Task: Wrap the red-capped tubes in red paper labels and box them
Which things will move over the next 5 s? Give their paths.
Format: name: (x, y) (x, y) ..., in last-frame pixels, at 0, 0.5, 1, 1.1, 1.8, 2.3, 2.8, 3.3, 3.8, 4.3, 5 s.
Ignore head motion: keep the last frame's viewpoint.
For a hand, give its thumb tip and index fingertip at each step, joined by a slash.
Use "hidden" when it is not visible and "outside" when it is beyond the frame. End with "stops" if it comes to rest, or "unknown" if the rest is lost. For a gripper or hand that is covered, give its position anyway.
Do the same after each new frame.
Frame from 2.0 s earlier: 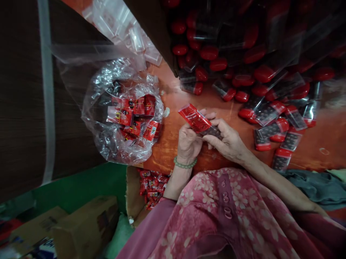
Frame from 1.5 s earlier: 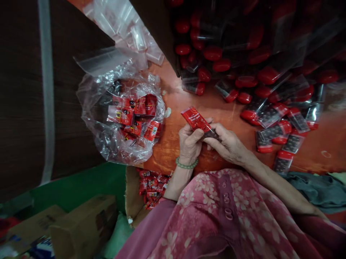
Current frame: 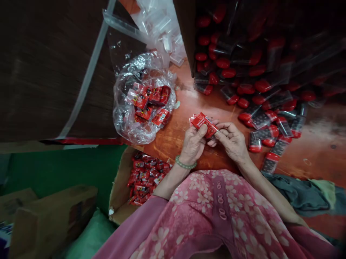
clear tube with red cap: (208, 128) (209, 142) (208, 145) (208, 144) hidden hidden hidden hidden hidden hidden hidden
red printed label sleeve: (205, 125) (207, 140) (207, 144) (207, 143) hidden hidden hidden hidden hidden hidden hidden
clear tube with red cap: (255, 142) (255, 142) (255, 142) (255, 142) (257, 145) (240, 136) (232, 133) (236, 132) (224, 142) (226, 147) (223, 149)
red printed label sleeve: hidden (200, 124) (200, 124) (200, 124) (200, 124) (200, 124) (201, 123) (200, 123) (205, 143) (206, 148) (204, 150)
left hand: (210, 124)/(213, 121) (218, 146)/(220, 137) (219, 154)/(219, 142) (219, 152)/(218, 140) (143, 180)/(134, 175) (203, 131)/(203, 121) (197, 128)/(200, 127) (198, 127)/(198, 130) (207, 146)/(204, 146) (209, 150)/(207, 150) (212, 153)/(209, 153)
right hand: (214, 133)/(216, 128) (217, 152)/(222, 146) (216, 155)/(220, 150) (214, 153)/(218, 149) (248, 149)/(248, 142) (236, 152)/(231, 140) (234, 138)/(227, 128) (238, 129)/(231, 127) (225, 145)/(218, 140) (224, 151)/(218, 148) (220, 152)/(213, 148)

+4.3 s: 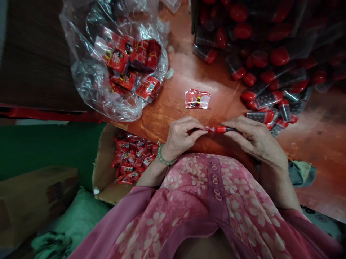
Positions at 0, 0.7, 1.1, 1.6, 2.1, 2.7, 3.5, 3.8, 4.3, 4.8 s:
clear tube with red cap: (225, 129) (221, 130) (217, 135) (212, 131) (211, 116) (203, 104) (205, 104) (203, 101) (201, 108) (133, 145)
red printed label sleeve: (205, 129) (203, 132) (202, 134) (200, 130) (199, 108) (192, 95) (193, 92) (197, 96) (198, 106) (131, 144)
left hand: (208, 131)/(205, 132) (211, 135)/(207, 135) (211, 137)/(209, 138) (208, 130)/(207, 128) (206, 113)/(212, 120) (199, 100)/(203, 105) (199, 95)/(207, 98) (206, 99)/(218, 105) (203, 112)/(215, 116) (143, 146)/(150, 145)
right hand: (226, 133)/(218, 129) (221, 134)/(212, 130) (216, 137)/(207, 135) (212, 130)/(206, 129) (213, 112)/(211, 111) (204, 104)/(204, 98) (205, 112)/(209, 107) (203, 115)/(216, 109) (198, 125)/(213, 118) (193, 126)/(195, 119)

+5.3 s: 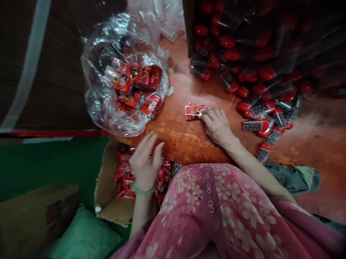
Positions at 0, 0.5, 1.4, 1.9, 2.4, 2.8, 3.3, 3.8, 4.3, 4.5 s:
clear tube with red cap: (256, 126) (256, 126) (231, 124) (226, 127) (228, 127) (233, 128) (228, 135) (227, 135) (223, 142) (222, 142)
red printed label sleeve: (196, 112) (197, 112) (200, 112) (200, 114) (201, 116) (208, 128) (207, 141) stops
left hand: (160, 145)/(154, 135) (199, 118)/(202, 117) (201, 118)/(199, 119) (201, 120)/(200, 123) (200, 122)/(202, 123) (210, 132)/(207, 133) (216, 139)/(211, 140) (215, 138)/(210, 138) (216, 141)/(212, 142) (214, 143)/(215, 143)
right hand: (203, 118)/(199, 118) (217, 124)/(213, 124) (235, 127)/(238, 123) (230, 131)/(225, 124) (231, 131)/(224, 116) (236, 135)/(233, 116) (236, 142)/(224, 128) (239, 140)/(223, 128) (232, 144)/(216, 137) (228, 144)/(213, 142)

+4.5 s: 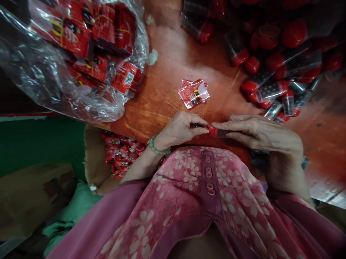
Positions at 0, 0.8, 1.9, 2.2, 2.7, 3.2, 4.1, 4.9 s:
clear tube with red cap: (218, 132) (215, 125) (204, 101) (203, 98) (186, 115) hidden hidden hidden
red printed label sleeve: (201, 127) (199, 120) (186, 81) (198, 93) (183, 111) hidden hidden hidden
clear tube with red cap: hidden hidden (263, 141) (263, 141) (263, 141) (264, 141) (235, 110) (230, 94)
left hand: (210, 132)/(211, 131) (206, 113)/(205, 104) (203, 88)/(206, 94) (210, 100)/(212, 108) (193, 123)/(193, 127) unknown
right hand: (225, 135)/(209, 132) (223, 128)/(207, 116) (201, 112)/(209, 88) (200, 115)/(212, 97) (180, 135)/(193, 128) (253, 143)/(265, 141) (235, 113)/(230, 108) (226, 96)/(218, 89)

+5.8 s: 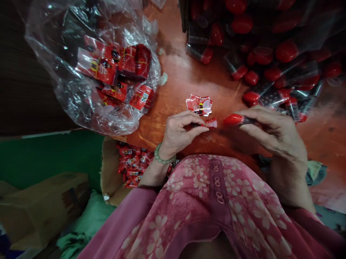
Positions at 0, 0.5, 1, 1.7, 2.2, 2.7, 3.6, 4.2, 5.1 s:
clear tube with red cap: (238, 120) (223, 132) (217, 131) (220, 132) (211, 126) (203, 118) (205, 114) (205, 112) hidden
red printed label sleeve: (205, 124) (202, 130) (202, 130) (204, 129) (196, 118) (186, 109) (189, 103) (200, 108) hidden
left hand: (211, 130)/(205, 128) (213, 133)/(207, 132) (209, 131)/(209, 127) (192, 131)/(200, 115) (206, 125)/(206, 127) (194, 107)/(198, 117) (197, 102)/(205, 100) (209, 112)/(216, 115) unknown
right hand: (237, 127)/(226, 120) (225, 137)/(215, 131) (218, 135)/(205, 128) (221, 132)/(212, 124) (209, 129)/(208, 123) (203, 118)/(200, 111) (203, 122)/(206, 113) (201, 126)/(216, 114) (263, 131)/(270, 115)

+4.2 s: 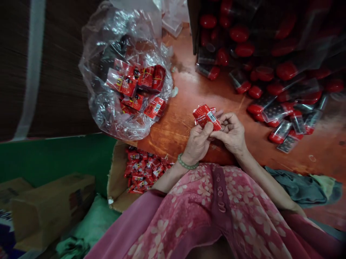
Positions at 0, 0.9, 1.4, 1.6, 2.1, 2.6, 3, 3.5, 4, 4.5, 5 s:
clear tube with red cap: (280, 132) (280, 136) (282, 128) (272, 137) (269, 135) (218, 118) (221, 118) (233, 125) (234, 141) (231, 147) (229, 147)
red printed label sleeve: (207, 116) (207, 116) (207, 116) (207, 116) (208, 116) (207, 121) (207, 122) (206, 122) (209, 143) (208, 149) (209, 145)
right hand: (207, 134)/(221, 123) (269, 142)/(275, 127) (269, 147)/(258, 134) (276, 143)/(269, 132) (261, 140)/(258, 131) (216, 121)/(216, 118) (217, 122)/(214, 118) (234, 125)/(229, 109) (237, 144)/(231, 123) (229, 151)/(221, 135) (228, 151)/(218, 138)

